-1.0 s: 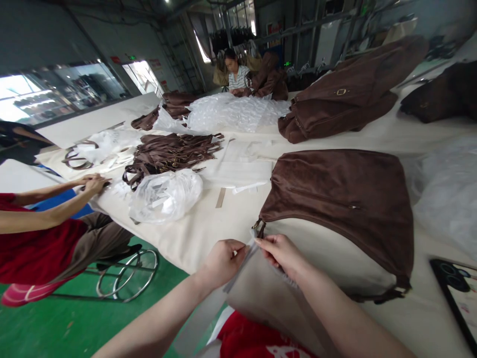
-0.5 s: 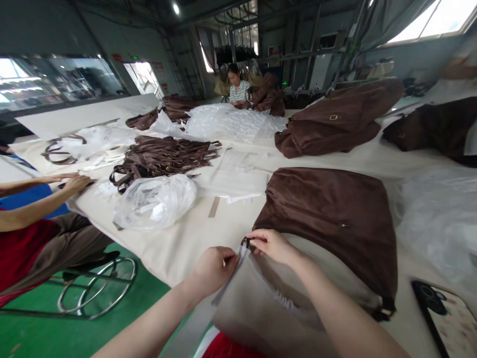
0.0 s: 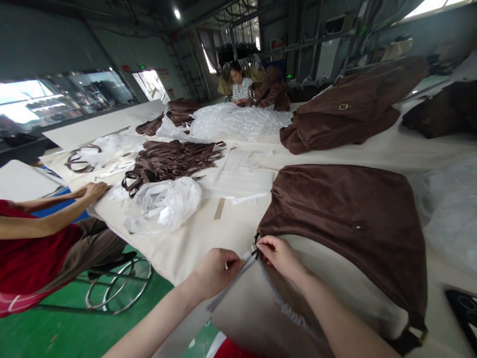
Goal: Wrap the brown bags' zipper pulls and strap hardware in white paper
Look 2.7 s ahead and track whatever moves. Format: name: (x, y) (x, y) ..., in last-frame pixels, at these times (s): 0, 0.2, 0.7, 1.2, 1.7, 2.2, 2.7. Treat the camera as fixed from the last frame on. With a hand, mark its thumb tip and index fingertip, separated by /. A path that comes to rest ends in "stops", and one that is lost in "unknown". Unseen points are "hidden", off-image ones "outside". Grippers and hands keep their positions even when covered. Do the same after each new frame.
white paper strip: (240, 268) (239, 277) (249, 278) (244, 276) (228, 277) stops
left hand: (240, 262)/(231, 278) (244, 262)/(235, 279) (258, 254)/(253, 268) (253, 258)/(250, 265) (233, 257)/(232, 268) (241, 247)/(241, 258) (244, 238)/(242, 252)
right hand: (257, 246)/(255, 247) (258, 244)/(257, 243) (264, 239)/(262, 236) (265, 235)/(265, 246) (246, 238)/(254, 246) (252, 234)/(256, 241) (253, 236)/(256, 240)

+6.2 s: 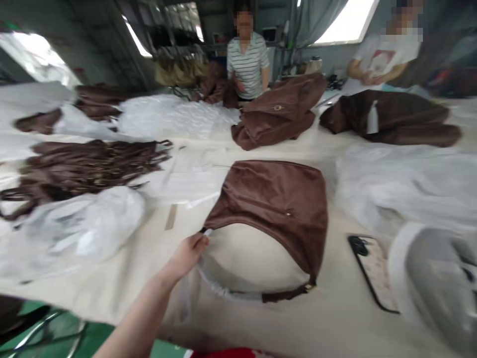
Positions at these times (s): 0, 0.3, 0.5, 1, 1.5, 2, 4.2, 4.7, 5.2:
brown shoulder bag: (274, 204) (274, 204) (274, 204) (274, 204) (274, 204) (274, 204) (274, 204) (274, 209) (211, 164)
white paper strip: (195, 257) (185, 276) (199, 249) (199, 254) (183, 280) (168, 321) (192, 284) (192, 284) (154, 289)
white paper strip: hidden hidden hidden hidden hidden hidden (408, 257) (397, 231) (395, 241)
left hand: (205, 239)/(205, 249) (202, 247)/(204, 258) (198, 252)/(202, 262) (198, 253)/(201, 263) (201, 247)/(198, 261) (198, 265)/(199, 276) unknown

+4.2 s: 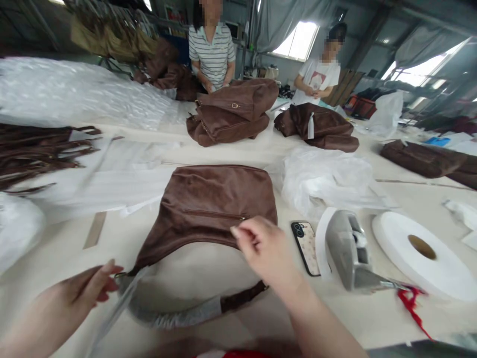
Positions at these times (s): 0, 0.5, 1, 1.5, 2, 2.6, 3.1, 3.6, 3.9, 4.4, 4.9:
brown shoulder bag: (215, 207) (227, 208) (136, 160) (213, 215) (204, 213) (200, 208) stops
white paper strip: (119, 306) (119, 306) hidden (235, 296) stops
white paper strip: (322, 239) (322, 218) (322, 226) (322, 225) (288, 212) (162, 248) (60, 339) (87, 340) (87, 355) (89, 356) outside
right hand: (239, 230)/(239, 235) (311, 231)/(313, 225) (308, 234)/(309, 232) (313, 238)/(310, 234) (289, 234)/(282, 225) (195, 269)/(178, 268) (205, 225)/(205, 232) (194, 241)/(191, 241) (202, 230)/(200, 230) (203, 227)/(201, 230) (199, 233)/(199, 235)

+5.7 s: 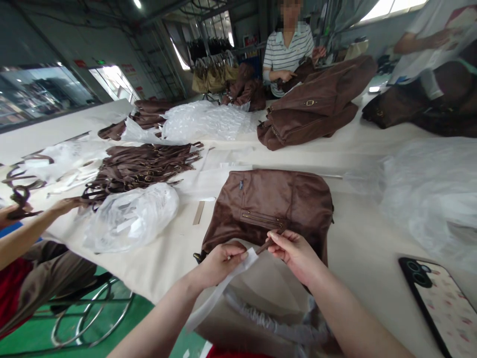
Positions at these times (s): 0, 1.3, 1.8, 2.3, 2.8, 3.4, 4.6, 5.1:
white paper strip: (222, 283) (240, 279) (253, 255) (258, 251) (277, 227) (282, 229) hidden hidden
left hand: (249, 254)/(241, 270) (272, 240)/(259, 251) (277, 227)/(268, 238) (279, 224)/(275, 232) (273, 227)/(274, 231) (276, 240)/(281, 228) unknown
right hand: (272, 235)/(268, 237) (285, 241)/(280, 225) (286, 235)/(282, 229) (278, 228)/(276, 237) (278, 229)/(277, 236) (280, 226)/(285, 239) outside outside

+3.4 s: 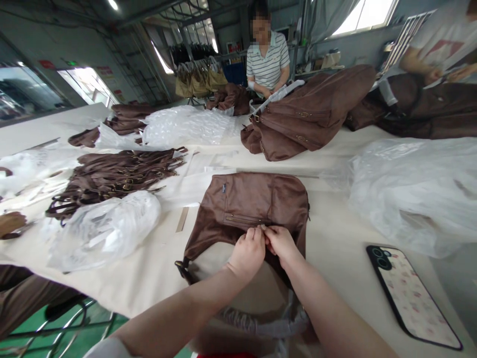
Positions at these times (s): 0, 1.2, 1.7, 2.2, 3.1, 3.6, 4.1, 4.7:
white paper strip: (263, 229) hidden hidden (256, 234) (256, 234) (236, 273) (258, 235) (257, 237)
right hand: (261, 226)/(266, 238) outside outside (318, 246)/(317, 244) (256, 238)/(255, 245) (257, 243)/(256, 251) (264, 240)/(261, 249) (254, 238)/(256, 250)

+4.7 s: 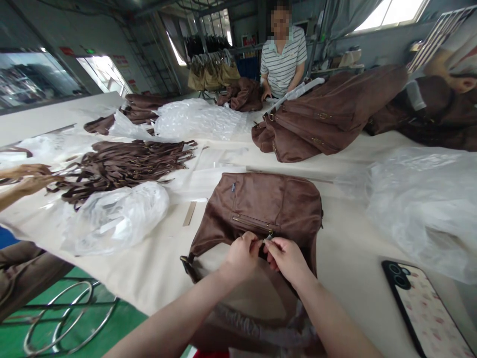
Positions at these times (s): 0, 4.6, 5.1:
brown shoulder bag: (265, 214) (363, 108) (338, 120)
brown shoulder bag (second): hidden (300, 151) (311, 153)
left hand: (260, 241)/(259, 248) (327, 102)/(318, 115) (284, 157)/(285, 158)

